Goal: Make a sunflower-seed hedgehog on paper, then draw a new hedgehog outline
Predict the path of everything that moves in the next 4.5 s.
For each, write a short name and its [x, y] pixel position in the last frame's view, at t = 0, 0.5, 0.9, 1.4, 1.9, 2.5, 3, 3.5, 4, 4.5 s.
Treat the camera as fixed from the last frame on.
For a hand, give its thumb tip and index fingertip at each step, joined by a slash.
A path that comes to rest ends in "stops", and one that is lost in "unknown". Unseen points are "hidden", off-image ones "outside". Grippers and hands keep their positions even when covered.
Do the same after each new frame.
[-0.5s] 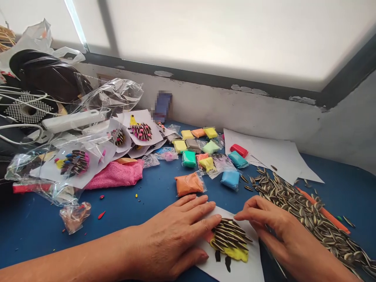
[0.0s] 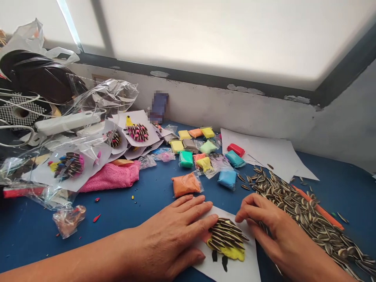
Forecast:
striped sunflower seed: hidden hidden [237, 225] [242, 228] [253, 229] [240, 223] [254, 237] [259, 226] hidden hidden
right hand: [246, 217]/[235, 226] [236, 218]/[226, 223] [242, 215]/[237, 225] [243, 224]/[241, 232] [255, 224]/[259, 237] [245, 218]/[246, 231] [259, 230]/[267, 247] [270, 227]/[274, 243] [252, 210]/[255, 224] [249, 205]/[243, 212]

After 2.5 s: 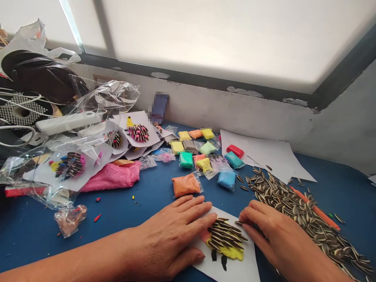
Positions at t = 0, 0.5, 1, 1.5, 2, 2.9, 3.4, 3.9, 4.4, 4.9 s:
paper with clay and seed hedgehog: [227, 248] [227, 248] [227, 248] [227, 248] [227, 248] [227, 248] [227, 248] [227, 248] [227, 245] [222, 233]
striped sunflower seed: [239, 223] [253, 237] [258, 226] hidden hidden [232, 221] [231, 223] [229, 223] hidden hidden
right hand: [244, 218]/[245, 231] [258, 230]/[265, 247] [268, 227]/[272, 243] [251, 210]/[253, 224] [248, 205]/[242, 212] [239, 222]/[233, 228] [237, 225]/[231, 234] [236, 224]/[230, 235] [269, 201]/[266, 206] [261, 202]/[259, 207]

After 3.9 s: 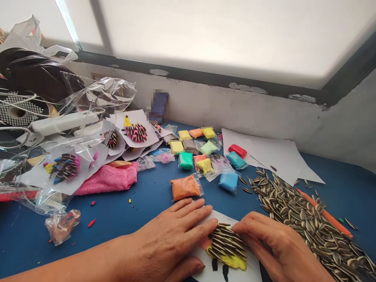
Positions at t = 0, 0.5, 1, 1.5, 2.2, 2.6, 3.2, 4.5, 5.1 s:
paper with clay and seed hedgehog: [229, 251] [229, 252] [224, 239] [223, 236] stops
striped sunflower seed: hidden hidden hidden hidden hidden [263, 196] [252, 211] [235, 234] [233, 233]
left hand: [200, 270]/[219, 228] [201, 266]/[220, 223] [197, 250]/[213, 211] [197, 246]/[213, 210] [198, 246]/[212, 211] [198, 248]/[212, 212] [195, 245]/[212, 211] stops
right hand: [239, 231]/[232, 242] [275, 206]/[271, 211] [265, 206]/[263, 211] [263, 201]/[258, 203] [262, 196]/[255, 190] [264, 199]/[261, 201] [258, 218]/[252, 224] [245, 232]/[237, 237] [238, 231]/[235, 241]

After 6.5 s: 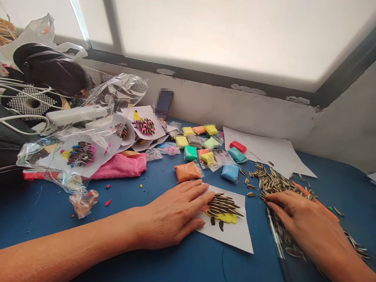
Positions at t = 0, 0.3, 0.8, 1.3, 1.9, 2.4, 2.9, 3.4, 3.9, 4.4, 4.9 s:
striped sunflower seed: hidden hidden hidden [267, 192] [241, 210] [238, 209] [235, 208] hidden hidden hidden hidden
striped sunflower seed: hidden hidden hidden hidden hidden hidden hidden hidden [256, 198] [257, 197] [239, 219]
right hand: [267, 197]/[262, 200] [271, 197]/[267, 202] [266, 193]/[261, 196] [267, 192]/[266, 198] [246, 210]/[244, 216] [244, 208]/[239, 215] [241, 207]/[236, 217] [272, 192]/[266, 196] [258, 199]/[256, 202] [260, 197]/[260, 202] [248, 219]/[245, 227]

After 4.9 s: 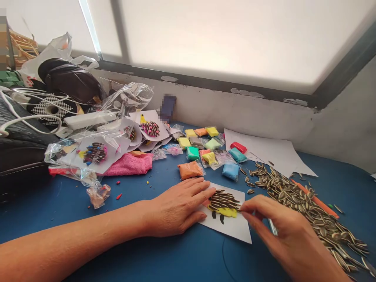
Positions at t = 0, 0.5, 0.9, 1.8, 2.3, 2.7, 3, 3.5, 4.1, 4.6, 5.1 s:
striped sunflower seed: [238, 210] [228, 210] [223, 210] hidden hidden hidden hidden hidden hidden hidden hidden
striped sunflower seed: hidden hidden hidden hidden [248, 192] [256, 189] [259, 197] [247, 205] [232, 212] [230, 211] [228, 210]
right hand: [246, 209]/[244, 217] [235, 210]/[230, 216] [229, 208]/[226, 216] [249, 196]/[246, 200] [251, 191]/[249, 196] [260, 191]/[255, 193] [260, 195]/[257, 198] [249, 208]/[240, 198] [239, 213]/[235, 217] [237, 211]/[234, 217] [243, 212]/[234, 222]

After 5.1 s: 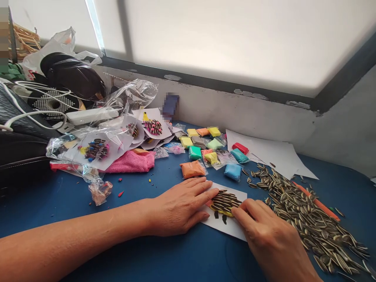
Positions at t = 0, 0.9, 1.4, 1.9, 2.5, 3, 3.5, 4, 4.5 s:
striped sunflower seed: hidden [264, 199] [247, 213] [240, 212] [240, 213] hidden hidden hidden hidden
right hand: [246, 213]/[237, 223] [266, 197]/[267, 206] [252, 212]/[251, 220] [248, 212]/[242, 216] [243, 212]/[249, 228] [255, 210]/[255, 219] [275, 202]/[273, 208] [275, 204]/[276, 215] [257, 207]/[252, 208]

